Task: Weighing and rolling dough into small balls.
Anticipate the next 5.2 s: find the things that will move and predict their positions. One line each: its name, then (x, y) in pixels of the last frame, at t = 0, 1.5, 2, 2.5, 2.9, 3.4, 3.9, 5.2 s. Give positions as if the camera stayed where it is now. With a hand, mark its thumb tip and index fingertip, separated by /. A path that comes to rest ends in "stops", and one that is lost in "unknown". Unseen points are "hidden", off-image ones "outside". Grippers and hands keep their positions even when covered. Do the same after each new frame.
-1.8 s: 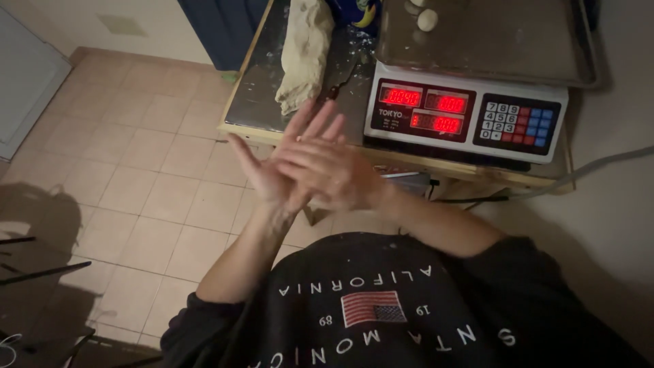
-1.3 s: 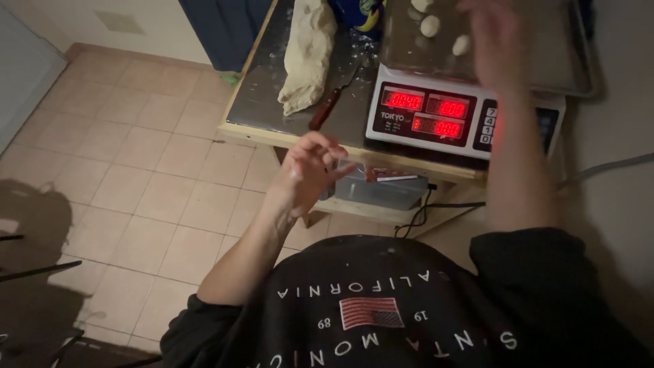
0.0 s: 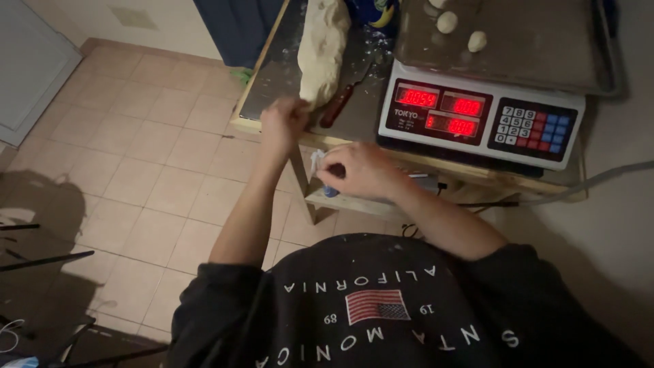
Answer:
small dough ball: (477, 42) (407, 14) hidden hidden hidden (422, 52) (414, 77) (414, 77)
left hand: (305, 113)/(306, 104) (296, 170)/(312, 154) (294, 128)/(307, 125) (246, 140)/(309, 109) (233, 141)/(318, 110) (268, 152)/(302, 136) (217, 169)/(243, 171) (312, 116)/(289, 96)
right hand: (323, 174)/(329, 176) (401, 37)/(401, 22) (283, 197)/(271, 122) (272, 222)/(248, 182) (287, 214)/(269, 203) (428, 33)/(413, 32) (601, 161)/(554, 104) (354, 158)/(350, 142)

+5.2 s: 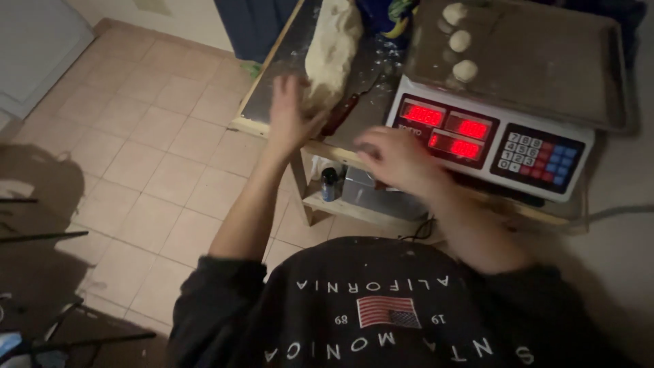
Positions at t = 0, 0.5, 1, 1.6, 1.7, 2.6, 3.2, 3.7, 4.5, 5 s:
large dough log: (333, 49) (330, 51) (289, 35) (262, 31) stops
red-handled knife: (349, 104) (326, 99) (303, 94) (301, 111) (297, 99) stops
cut dough piece: hidden hidden hidden (304, 109) (302, 110) (310, 114) (236, 132) (362, 125) (366, 112) (260, 108)
left hand: (326, 112)/(306, 88) (307, 111)/(302, 86) (308, 115)/(302, 98) (300, 120)/(301, 102) (300, 119)/(299, 101) (289, 124)/(298, 93) (183, 142)/(194, 37) (261, 217)/(295, 104) (276, 246)/(345, 87) (225, 87)/(243, 96)
right hand: (366, 157)/(362, 140) (364, 137)/(366, 113) (351, 150)/(342, 117) (344, 143)/(342, 128) (334, 130)/(336, 116) (330, 113)/(311, 88) (261, 176)/(259, 106) (399, 144)/(416, 123) (402, 144)/(387, 123) (315, 138)/(297, 121)

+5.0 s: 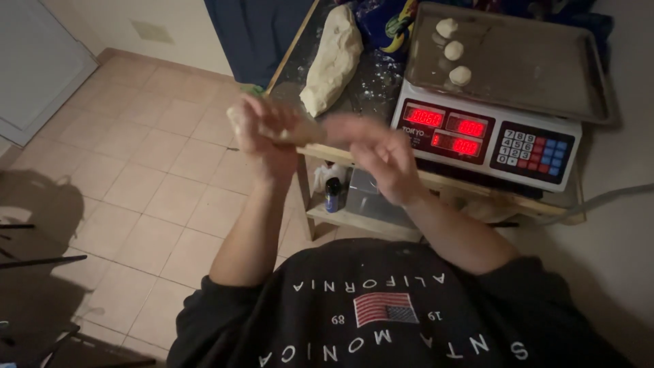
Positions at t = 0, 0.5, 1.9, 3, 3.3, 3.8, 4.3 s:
cut dough piece: (286, 130) (312, 141) (279, 170) (337, 185) (341, 191) (317, 181) (294, 197)
small dough ball: hidden hidden (451, 54) (495, 60) (495, 60) (495, 60) (443, 66)
left hand: (253, 113)/(269, 120) (310, 131)/(305, 118) (289, 174)/(288, 176) (345, 197)/(339, 153) (353, 203)/(351, 165) (313, 192)/(323, 179) (298, 205)/(307, 195)
right hand: (346, 153)/(327, 139) (334, 161)/(330, 141) (459, 67)/(451, 43) (346, 197)/(336, 176) (342, 197)/(337, 187) (374, 174)/(370, 167) (459, 66)/(448, 59)

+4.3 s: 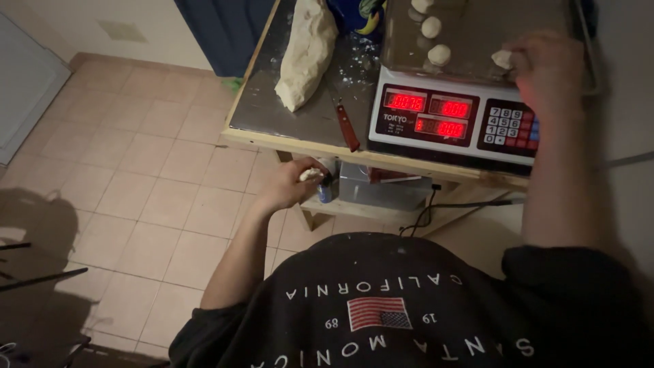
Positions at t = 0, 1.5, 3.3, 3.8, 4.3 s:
cut dough piece: (311, 175) (322, 146) (336, 97) (343, 86) (357, 100)
left hand: (313, 183)/(323, 175) (316, 155)/(318, 132) (288, 118)/(375, 121) (347, 96)/(337, 72) (351, 110)/(353, 91)
right hand: (521, 59)/(510, 48) (457, 96)/(453, 84) (303, 208)/(287, 168) (534, 55)/(517, 51) (403, 144)/(405, 118)

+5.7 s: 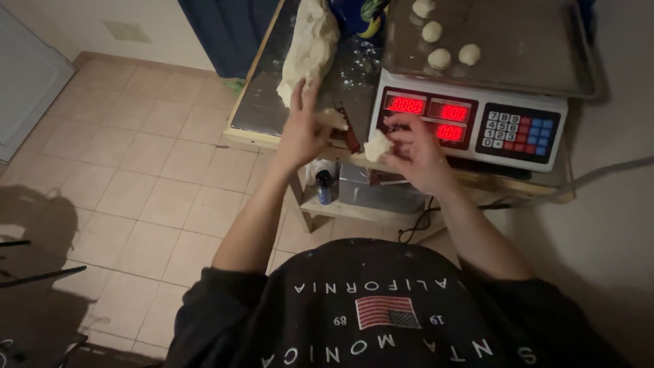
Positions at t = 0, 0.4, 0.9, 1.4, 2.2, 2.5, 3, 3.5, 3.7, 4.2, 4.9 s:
cut dough piece: (333, 120) (321, 118) (321, 118) (321, 118) (312, 122) (313, 123) (344, 151) (351, 155) (349, 149) (308, 152) (313, 160)
small dough ball: (377, 146) (344, 159) hidden hidden (470, 55) (470, 55) (470, 55) (470, 55) (470, 55) (470, 55) (509, 8)
left hand: (323, 126)/(319, 77) (335, 125)/(356, 123) (302, 128)/(371, 134) (297, 132)/(368, 115) (302, 133)/(301, 105) (308, 136)/(305, 118) (345, 165)/(345, 134) (337, 165)/(341, 151) (340, 160)/(343, 153) (300, 152)/(314, 163) (310, 161)/(320, 177)
right hand: (379, 158)/(383, 127) (346, 170)/(343, 152) (333, 167)/(314, 123) (323, 187)/(307, 150) (550, 45)/(540, 37) (348, 153)/(345, 138) (345, 152)/(341, 145) (364, 159)/(359, 150) (381, 148)/(376, 139) (478, 57)/(481, 40) outside

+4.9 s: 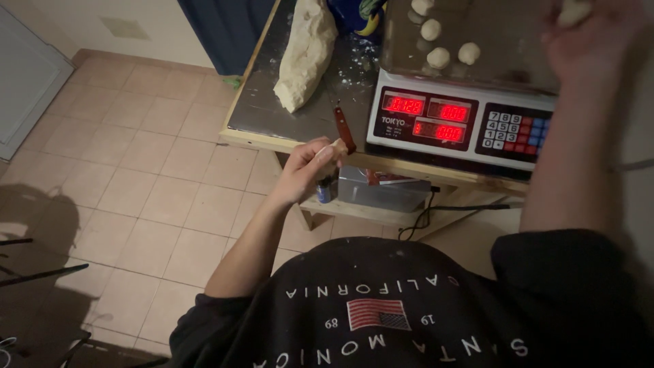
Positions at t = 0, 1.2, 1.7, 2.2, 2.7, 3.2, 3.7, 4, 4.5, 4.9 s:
cut dough piece: (337, 149) (363, 137) (356, 158) (319, 109) (361, 99) stops
small dough ball: (573, 12) (533, 31) stops
small dough ball: hidden hidden hidden (448, 165) (383, 152) hidden hidden hidden hidden (351, 136)
left hand: (330, 150)/(338, 168) (338, 160)/(354, 104) (361, 168)/(357, 145) (322, 122)/(320, 104) (400, 163)/(408, 126) (355, 109)/(393, 108) (331, 114)/(382, 102) (336, 111)/(385, 102) (343, 107)/(386, 96) (358, 143)/(360, 105)
right hand: (620, 0)/outside (391, 136)/(391, 89) (363, 163)/(363, 144) (449, 181)/(444, 156) (390, 164)/(399, 136) (367, 169)/(359, 119) (314, 186)/(302, 142) (321, 182)/(312, 133) (351, 157)/(342, 118) (365, 153)/(359, 128)

